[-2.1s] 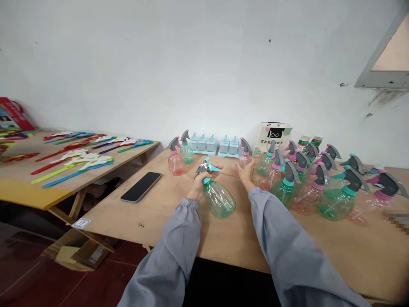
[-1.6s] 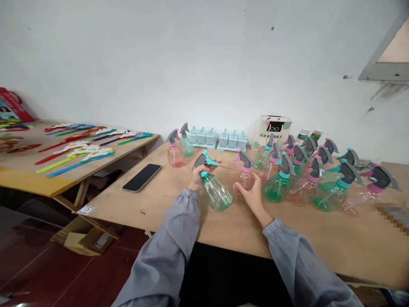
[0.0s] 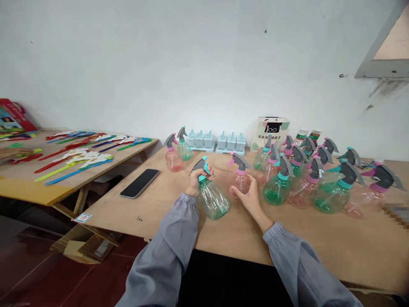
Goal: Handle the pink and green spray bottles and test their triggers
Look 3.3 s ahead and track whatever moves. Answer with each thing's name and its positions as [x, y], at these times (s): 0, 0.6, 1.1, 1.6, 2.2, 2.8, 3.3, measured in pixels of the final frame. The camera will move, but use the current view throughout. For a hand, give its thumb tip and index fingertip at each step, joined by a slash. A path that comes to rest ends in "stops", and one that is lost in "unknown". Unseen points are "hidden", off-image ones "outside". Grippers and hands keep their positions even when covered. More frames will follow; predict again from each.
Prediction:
green spray bottle with teal collar: [212, 194] [161, 183] [161, 170] stops
pink spray bottle: [242, 179] [239, 179] [239, 179] [239, 179] [228, 189] [227, 189] [225, 192]
green spray bottle with teal collar: [277, 186] [277, 186] [277, 186] [277, 186] [277, 186] [258, 188] [255, 187]
left hand: [205, 173]/[209, 167] [168, 162]/[162, 159] [163, 150]/[157, 150] [157, 157]/[141, 153] [232, 175]/[226, 161] [215, 172]/[215, 165] [217, 174]/[218, 171]
right hand: [233, 187]/[245, 176] [231, 189]/[243, 176] [231, 189]/[243, 176] [230, 189]/[244, 178] [244, 189]/[261, 175] [256, 178]/[265, 171] [251, 180]/[259, 172]

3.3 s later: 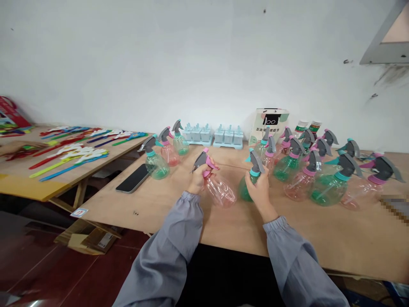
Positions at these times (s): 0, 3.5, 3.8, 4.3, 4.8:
pink spray bottle: [218, 186] [138, 179] stops
green spray bottle with teal collar: [251, 181] [241, 182] [230, 188] [220, 185] [224, 186]
pink spray bottle: [268, 159] [268, 159] [268, 159] [266, 161] [253, 172]
left hand: [211, 168]/[213, 164] [235, 182]/[221, 152] [240, 167]/[234, 162] [213, 162]/[217, 158] [213, 169]/[215, 163]
right hand: [247, 173]/[255, 165] [234, 182]/[245, 168] [234, 184]/[242, 168] [257, 164]/[270, 156] [245, 177]/[257, 166]

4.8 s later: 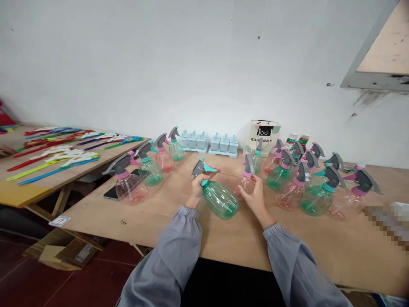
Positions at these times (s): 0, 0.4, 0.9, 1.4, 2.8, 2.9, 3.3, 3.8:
green spray bottle with teal collar: [218, 194] [218, 196] [216, 195] [214, 195] [192, 150] stops
pink spray bottle: [247, 181] [247, 182] [246, 181] [245, 180] [243, 182] [242, 181] [237, 185] [218, 190]
left hand: [207, 177]/[210, 171] [210, 177]/[211, 172] [208, 176]/[208, 174] [206, 174]/[208, 172] [196, 155]/[187, 147] [196, 154]/[185, 145] [229, 173]/[223, 156] [221, 172]/[221, 164]
right hand: [239, 186]/[250, 175] [239, 186]/[250, 175] [239, 186]/[250, 174] [239, 186]/[249, 175] [237, 188]/[245, 176] [235, 189]/[244, 177] [229, 192]/[237, 179] [246, 161]/[260, 155]

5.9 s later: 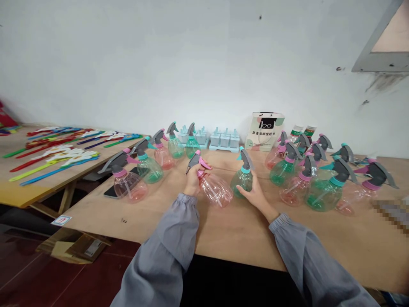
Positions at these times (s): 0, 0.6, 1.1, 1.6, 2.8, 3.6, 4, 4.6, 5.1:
pink spray bottle: [214, 186] [201, 178] [184, 168] [185, 154] stops
green spray bottle with teal collar: [242, 179] [242, 180] [242, 179] [242, 180] [224, 191] [217, 200] [218, 194] [216, 194] [180, 178]
pink spray bottle: [297, 187] [297, 187] [297, 187] [297, 187] [292, 184] [263, 184] [260, 184] stops
left hand: [204, 167]/[205, 162] [204, 165]/[205, 159] [196, 160]/[187, 160] [192, 145]/[179, 144] [217, 167]/[218, 161] [211, 176]/[214, 169] [208, 172]/[211, 168] [208, 172]/[210, 167] [182, 159]/[181, 159]
right hand: [237, 186]/[246, 169] [237, 186]/[246, 169] [237, 185]/[246, 169] [236, 185]/[245, 169] [290, 167]/[308, 161] [259, 175]/[261, 172] [255, 177]/[256, 175] stops

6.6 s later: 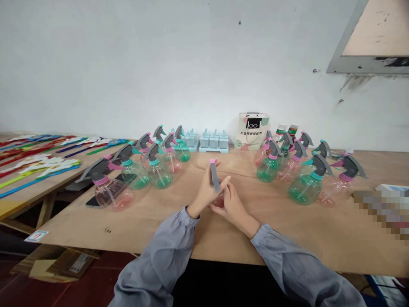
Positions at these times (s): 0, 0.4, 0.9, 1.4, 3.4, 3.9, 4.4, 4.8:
pink spray bottle: [217, 191] [211, 191] [211, 196] [204, 195] [142, 193] [141, 191] stops
green spray bottle with pink collar: [268, 166] [268, 166] [259, 168] [233, 180] [232, 181] [232, 181] [231, 182] [224, 186]
left hand: [231, 179]/[220, 161] [210, 165]/[207, 161] [207, 176]/[210, 168] [199, 175]/[201, 172] [145, 163]/[138, 165] [145, 165]/[115, 164] [189, 171]/[173, 164] [239, 174]/[225, 160]
right hand: [209, 205]/[218, 178] [246, 180]/[251, 165] [250, 172]/[265, 161] [225, 189]/[237, 169] [226, 189]/[236, 170] [226, 189]/[236, 170] [223, 192]/[235, 171] [213, 202]/[228, 177]

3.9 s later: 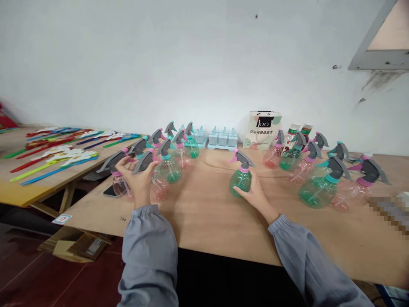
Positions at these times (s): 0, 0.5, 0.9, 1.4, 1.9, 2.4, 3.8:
green spray bottle with pink collar: [241, 179] [240, 180] [234, 184] [227, 190] [223, 195] [224, 196] [226, 193]
pink spray bottle: [273, 153] [273, 153] [273, 153] [276, 151] [258, 164] [246, 176] [247, 176]
left hand: [159, 159]/[131, 157] [200, 167]/[185, 159] [249, 173]/[235, 158] [225, 167]/[226, 160] [217, 170]/[223, 158] [218, 174]/[220, 170] [218, 169]/[219, 168]
right hand: [235, 186]/[246, 169] [231, 189]/[244, 170] [221, 198]/[237, 175] [271, 149]/[283, 145] [250, 164]/[261, 156] [239, 181]/[247, 168] [239, 181]/[247, 168]

